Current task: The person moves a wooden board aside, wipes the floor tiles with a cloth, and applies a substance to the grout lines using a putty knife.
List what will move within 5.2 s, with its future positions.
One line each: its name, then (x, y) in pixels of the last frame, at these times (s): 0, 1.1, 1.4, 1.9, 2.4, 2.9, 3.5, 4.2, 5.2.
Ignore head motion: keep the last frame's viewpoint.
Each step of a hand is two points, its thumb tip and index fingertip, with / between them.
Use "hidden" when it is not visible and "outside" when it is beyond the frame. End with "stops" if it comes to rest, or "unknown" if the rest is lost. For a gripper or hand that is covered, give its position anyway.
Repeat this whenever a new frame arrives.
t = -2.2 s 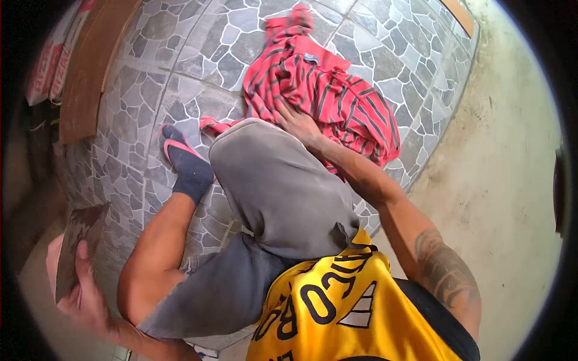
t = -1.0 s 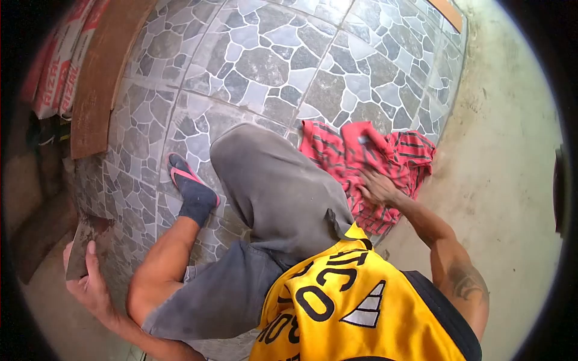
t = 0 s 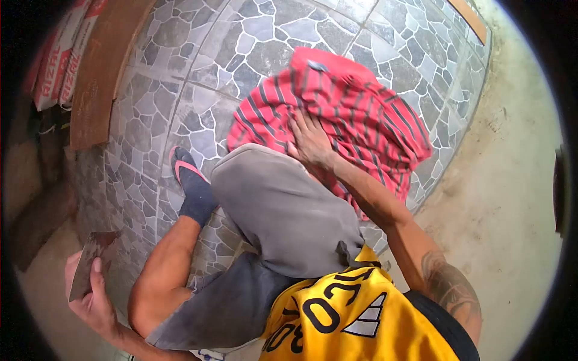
red striped cloth: (334, 122) (397, 155) (290, 110) (347, 117) (221, 104) (303, 107) (335, 114) (219, 89) (250, 99)
metal putty knife: (91, 262) (68, 279) (103, 257) (126, 234) (127, 221) (138, 224) (137, 223) (135, 219) (140, 228)
left hand: (93, 263)/(90, 255) (69, 279)/(67, 273) (98, 257)/(97, 256) (121, 234)/(121, 233) (124, 220)/(123, 220) (134, 223)/(134, 224) (133, 223)/(133, 225) (132, 219)/(133, 218) (137, 228)/(138, 228)
right hand: (292, 145)/(295, 120) (366, 198)/(365, 176) (247, 129)/(242, 106) (332, 164)/(327, 142) (207, 109)/(195, 90) (288, 147)/(280, 124) (328, 161)/(327, 143) (205, 112)/(198, 94) (260, 128)/(251, 110)

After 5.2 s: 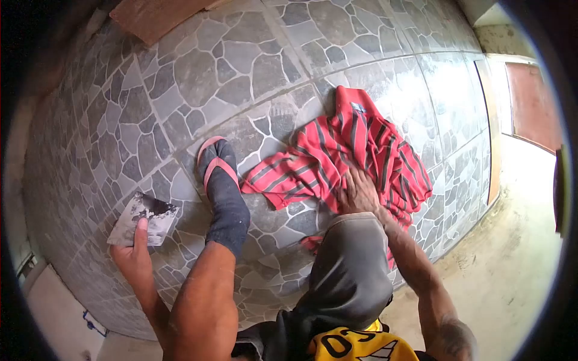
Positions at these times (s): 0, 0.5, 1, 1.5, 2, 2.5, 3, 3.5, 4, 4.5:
red striped cloth: (352, 158) (362, 163) (376, 162) (263, 172) (319, 118) (269, 145) (353, 124) (257, 145) (317, 133) (246, 125)
metal putty knife: (144, 220) (140, 235) (148, 339) (151, 300) (145, 291) (152, 286) (149, 290) (146, 284) (150, 298) (144, 286)
left hand: (141, 219)/(137, 214) (135, 235)/(133, 228) (148, 337)/(145, 329) (146, 303)/(145, 296) (138, 292)/(136, 286) (146, 287)/(145, 281) (142, 291)/(142, 286) (139, 285)/(139, 281) (145, 299)/(146, 296) (137, 287)/(136, 284)
right hand: (341, 190)/(345, 168) (342, 196)/(346, 173) (362, 170)/(373, 148) (214, 214)/(212, 186) (315, 106)/(320, 92) (214, 201)/(213, 184) (352, 93)/(366, 91) (213, 175)/(203, 154) (250, 125)/(267, 105) (213, 112)/(217, 100)

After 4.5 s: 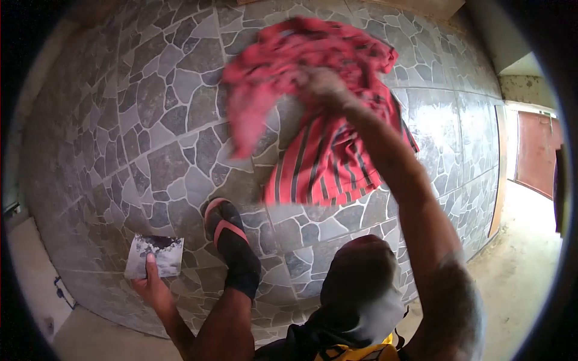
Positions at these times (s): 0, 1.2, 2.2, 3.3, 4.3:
red striped cloth: (321, 108) (294, 130) (364, 144) (370, 92) (366, 57)
metal putty knife: (154, 256) (159, 269) (207, 95) (243, 78) (243, 78)
left hand: (145, 255)/(143, 252) (155, 266)/(154, 262) (211, 89)/(204, 85) (248, 73)/(237, 59) (247, 73)/(237, 58)
right hand: (295, 85)/(297, 77) (257, 90)/(260, 67) (395, 114)/(400, 106) (372, 109)/(374, 88) (346, 30)/(352, 24)

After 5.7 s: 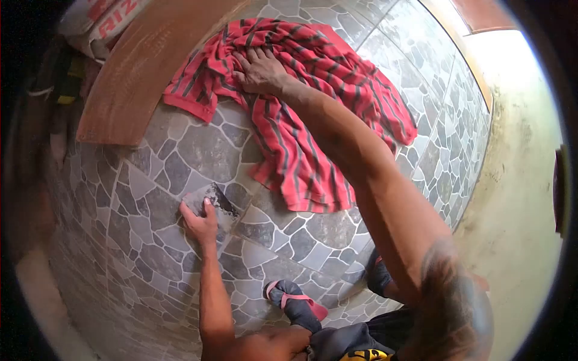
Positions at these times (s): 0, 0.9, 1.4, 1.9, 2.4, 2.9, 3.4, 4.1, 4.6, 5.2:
red striped cloth: (294, 108) (390, 216) (387, 237) (349, 250) stops
metal putty knife: (210, 207) (212, 208) (211, 208) (263, 202) (324, 172) (307, 145) (308, 142) (314, 132) (310, 144) (303, 153)
left hand: (206, 199)/(187, 194) (207, 197)/(183, 197) (209, 195)/(187, 193) (260, 186)/(250, 177) (266, 148)/(257, 131) (243, 160)/(239, 137) stops
right hand: (241, 73)/(243, 54) (370, 201)/(390, 194) (331, 243)/(355, 234) (312, 251)/(321, 260) (325, 167)/(322, 173) (312, 137)/(314, 145) (312, 137)/(316, 143) (319, 126)/(319, 129) (314, 137)/(316, 139) (306, 147)/(308, 143)

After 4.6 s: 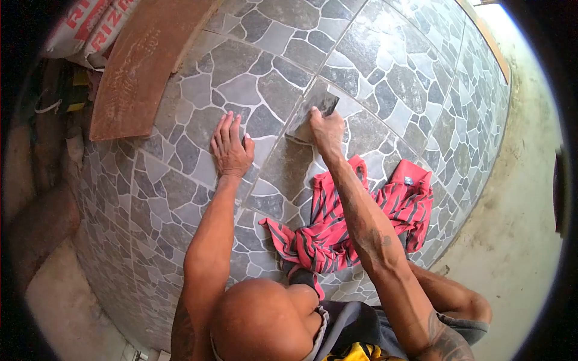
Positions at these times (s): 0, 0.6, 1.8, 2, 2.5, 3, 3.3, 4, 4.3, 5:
metal putty knife: (312, 116) (305, 124) (295, 141) (295, 144) (299, 139) (290, 148) (285, 154) (275, 193) (253, 220) (253, 230)
right hand: (314, 108)/(318, 110) (307, 118)/(310, 114) (299, 134)/(302, 131) (299, 135)/(301, 132) (300, 130)/(303, 131) (292, 143)/(293, 142) (287, 151)/(289, 148) (273, 192)/(276, 190) (263, 227)/(264, 222) (245, 241)/(249, 228)

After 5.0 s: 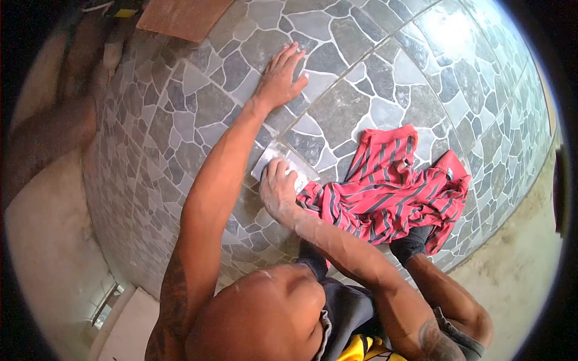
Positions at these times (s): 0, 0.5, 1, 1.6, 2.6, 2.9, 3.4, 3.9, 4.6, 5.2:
metal putty knife: (281, 170) (287, 171) (280, 161) (272, 155) (283, 136) (286, 138) (286, 142) (301, 139) (293, 137) (257, 130)
left hand: (305, 77)/(304, 52) (247, 94)/(243, 84) (308, 210)/(303, 202) (320, 207)/(313, 195) (322, 204)/(307, 184) (321, 204)/(307, 184) (323, 203)/(309, 184) (319, 204)/(303, 190) (298, 241)/(287, 239) (299, 243)/(288, 240)
right hand: (269, 179)/(277, 166) (276, 182)/(281, 169) (270, 171)/(275, 156) (265, 166)/(270, 155) (285, 130)/(294, 128) (290, 134)/(295, 130) (291, 137)/(297, 131) (299, 138)/(301, 131) (284, 137)/(290, 130) (266, 131)/(262, 119)

